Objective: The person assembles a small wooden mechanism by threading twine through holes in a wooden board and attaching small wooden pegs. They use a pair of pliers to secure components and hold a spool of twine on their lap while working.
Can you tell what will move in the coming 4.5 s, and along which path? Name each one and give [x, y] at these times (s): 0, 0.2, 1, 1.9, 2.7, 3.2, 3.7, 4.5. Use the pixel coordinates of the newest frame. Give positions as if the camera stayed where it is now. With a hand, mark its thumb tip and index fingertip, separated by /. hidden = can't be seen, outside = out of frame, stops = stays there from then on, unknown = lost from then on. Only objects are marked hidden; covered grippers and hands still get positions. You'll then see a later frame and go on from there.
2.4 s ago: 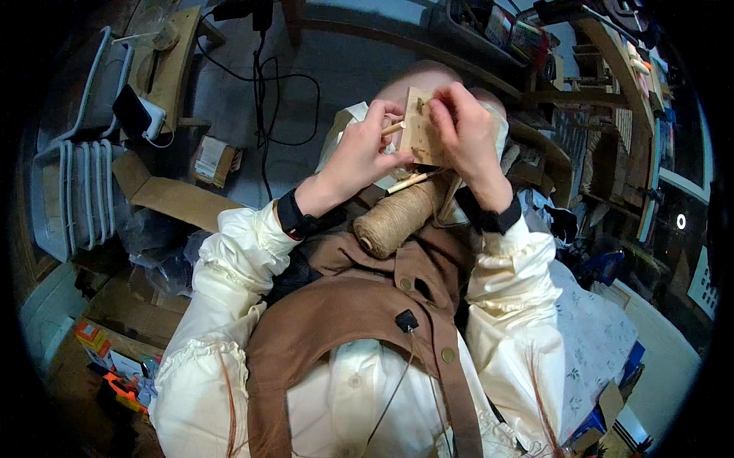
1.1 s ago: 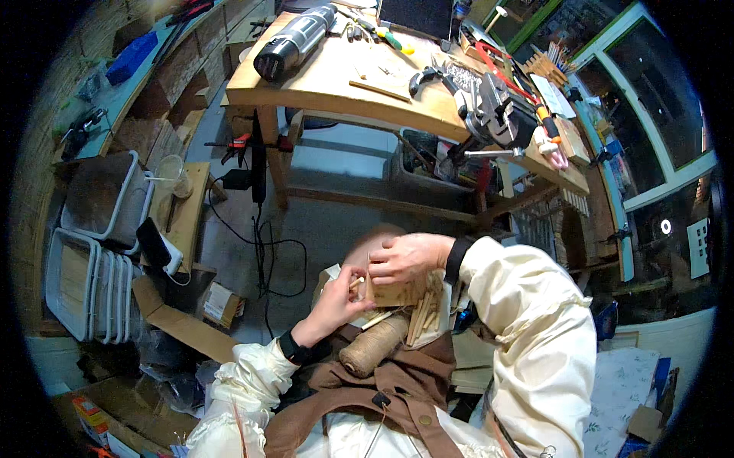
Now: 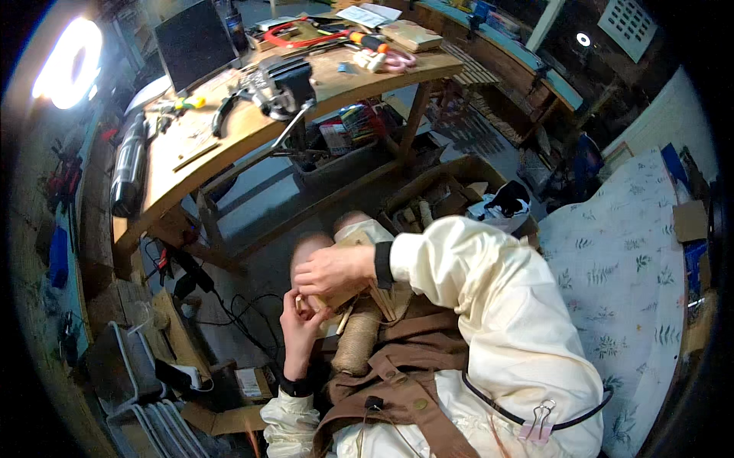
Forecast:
wooden board with twine knots: [342, 286] [329, 282] [327, 284] [345, 278] stops
short wooden dowel: hidden hidden hidden [305, 266] [276, 295] [281, 307] [287, 311] [305, 316]
wooden peg with twine and screw eye: hidden hidden hidden [377, 115] [353, 292] [328, 304] [336, 322] [349, 317]
left hand: [326, 309]/[305, 292] [326, 309]/[305, 292] [315, 316]/[296, 302] [350, 242]/[349, 216] [310, 251]/[313, 232] [313, 263]/[305, 242] [306, 262]/[295, 242] [303, 270]/[294, 264]
right hand: [317, 291]/[306, 286] [245, 247]/[238, 242] [248, 48]/[255, 40] [399, 131]/[404, 136] [389, 292]/[384, 275] [321, 248]/[304, 241] [323, 247]/[310, 244] [315, 266]/[311, 265]

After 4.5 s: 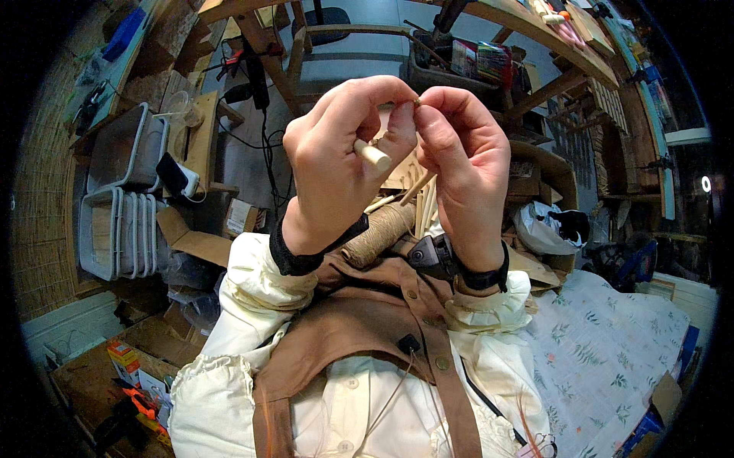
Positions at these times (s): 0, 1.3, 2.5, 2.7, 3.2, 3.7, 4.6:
short wooden dowel: [372, 155] [349, 131] [363, 132] [367, 125] [360, 122] [365, 124] [376, 139]
left hand: [405, 108]/[403, 94] [413, 115]/[410, 111] [380, 143]/[377, 132] [382, 133]/[378, 131] [384, 132]/[378, 136] [385, 133]/[385, 131] [392, 142]/[378, 151]
right hand: [426, 109]/[417, 109] [422, 134]/[429, 104] [402, 155]/[402, 150] [400, 155]/[400, 149] [399, 156]/[400, 149] [398, 156]/[397, 149] [403, 162]/[407, 160]

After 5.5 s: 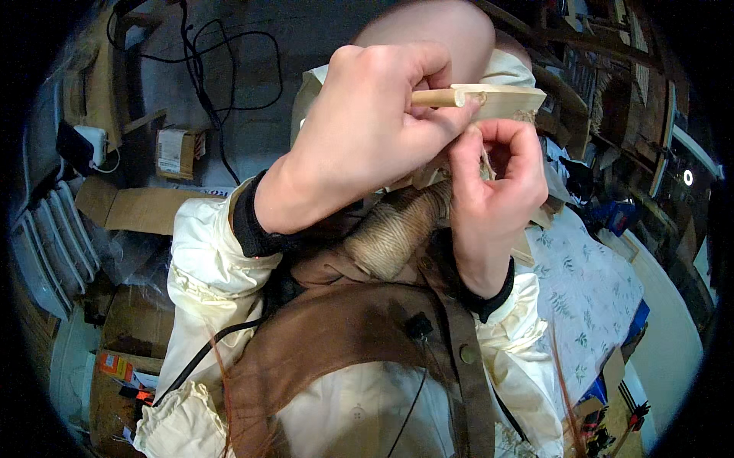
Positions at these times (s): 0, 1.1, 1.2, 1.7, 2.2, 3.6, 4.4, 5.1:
wooden board with twine knots: [487, 108] [506, 137] [521, 125] [489, 92] [489, 108] [522, 101] [522, 100] [537, 113]
short wooden dowel: [436, 98] [446, 142] [430, 153] [397, 149] [421, 149] [462, 178] [472, 194] [479, 195]
left hand: [468, 103]/[429, 100] [472, 149]/[447, 150] [470, 149]/[452, 148] [452, 132]/[437, 129] [460, 172]/[457, 167] [466, 200]/[474, 157] [473, 204]/[490, 172] [468, 202]/[484, 175]
right hand: [463, 132]/[479, 136] [511, 180]/[520, 174] [535, 183]/[545, 174] [623, 250]/[625, 235] [482, 179]/[490, 177] [498, 171]/[516, 171] [502, 174]/[522, 174] [504, 163]/[491, 177]

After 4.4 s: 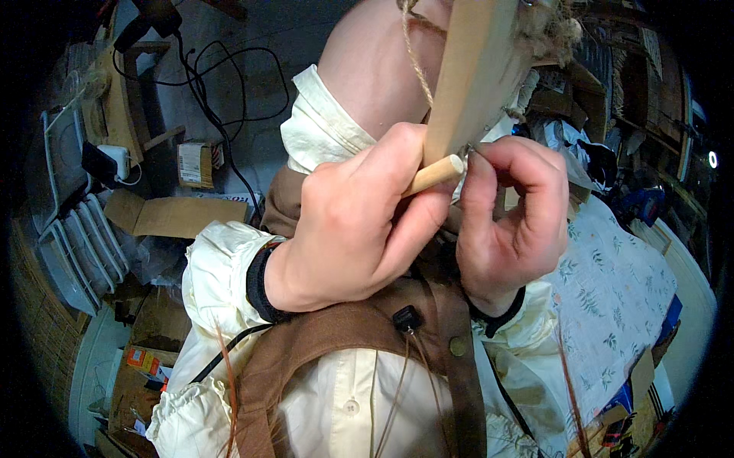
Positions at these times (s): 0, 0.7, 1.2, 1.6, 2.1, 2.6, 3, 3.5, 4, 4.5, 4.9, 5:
wooden board with twine knots: [484, 66] [506, 78] [464, 69] [465, 73] [503, 78] [462, 74] [461, 74] [468, 76] [478, 75] [484, 75] [495, 76] [494, 76]
short wooden dowel: [434, 175] [444, 176] [428, 164] [430, 168] [441, 174] [426, 163] [423, 161] [429, 167] [436, 170] [441, 173] [444, 181] [443, 181]
left hand: [439, 186]/[449, 148] [435, 185]/[443, 152] [432, 170]/[432, 142] [436, 174]/[432, 150] [430, 186]/[435, 148] [433, 173]/[427, 152] [435, 170]/[421, 157] [438, 176]/[431, 158] [439, 181]/[432, 160] [440, 185]/[430, 166] [441, 194]/[434, 163] [441, 193]/[434, 163]
right hand: [472, 151]/[489, 146] [473, 138]/[462, 156] [459, 146]/[472, 140] [463, 154]/[476, 144] [476, 141]/[462, 154] [473, 156]/[470, 154] [495, 162]/[495, 154] [471, 151]/[484, 153] [472, 151]/[484, 155] [472, 152]/[486, 153] [471, 159]/[483, 159] [471, 160]/[482, 160]

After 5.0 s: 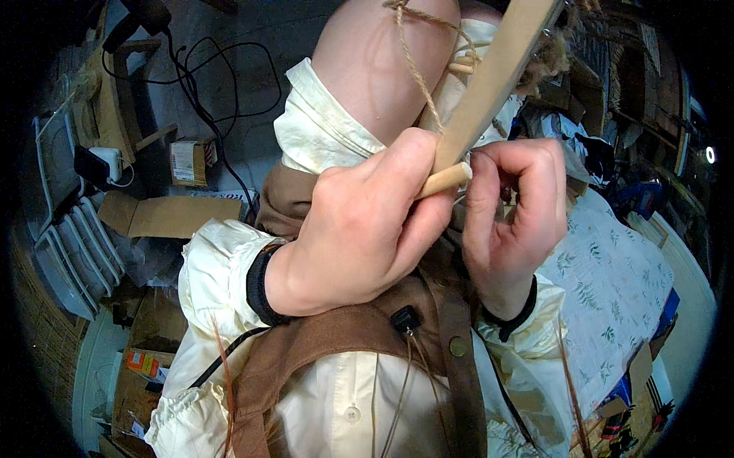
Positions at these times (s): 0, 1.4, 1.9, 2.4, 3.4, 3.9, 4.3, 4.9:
wooden board with twine knots: [497, 71] [487, 76] [549, 92] [499, 80] [490, 80] [482, 79] [473, 78] [470, 80]
short wooden dowel: [444, 179] [440, 172] [451, 182] [442, 176] [438, 173] [433, 171] stops
left hand: [442, 191]/[435, 160] [437, 182]/[436, 154] [437, 196]/[442, 164] [434, 189]/[437, 157] [433, 184]/[433, 161] [438, 179]/[436, 156] [436, 176]/[434, 155] [437, 182]/[432, 158]
right hand: [472, 156]/[484, 157] [471, 158]/[480, 155] [472, 165]/[460, 156] [475, 157]/[467, 163] [458, 162]/[460, 158] [471, 169]/[482, 137] [480, 160]/[489, 153] [468, 151]/[480, 148]

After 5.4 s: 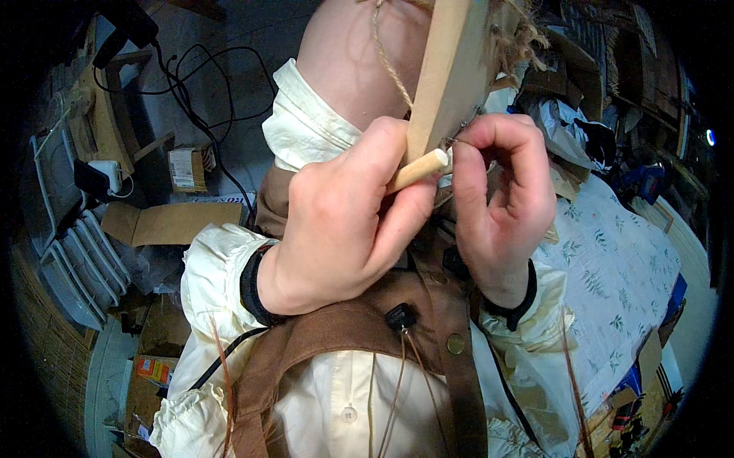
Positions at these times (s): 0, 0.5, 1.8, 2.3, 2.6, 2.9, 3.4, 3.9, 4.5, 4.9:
wooden board with twine knots: [456, 66] [516, 63] [462, 66] [487, 72] [468, 68] [466, 69] [465, 69] [458, 68] [507, 64] [470, 68]
short wooden dowel: [419, 169] [434, 176] [420, 167] [429, 173] [424, 168] [421, 168] [422, 171] [420, 168] [431, 174] [424, 169]
right hand: [456, 142]/[470, 137] [454, 143]/[454, 143] [461, 150]/[466, 133] [457, 142]/[450, 150] [450, 148]/[450, 137] [459, 159]/[467, 139] [453, 154]/[464, 143] [456, 150]/[461, 136] [462, 137]/[445, 147] [458, 156]/[465, 137]

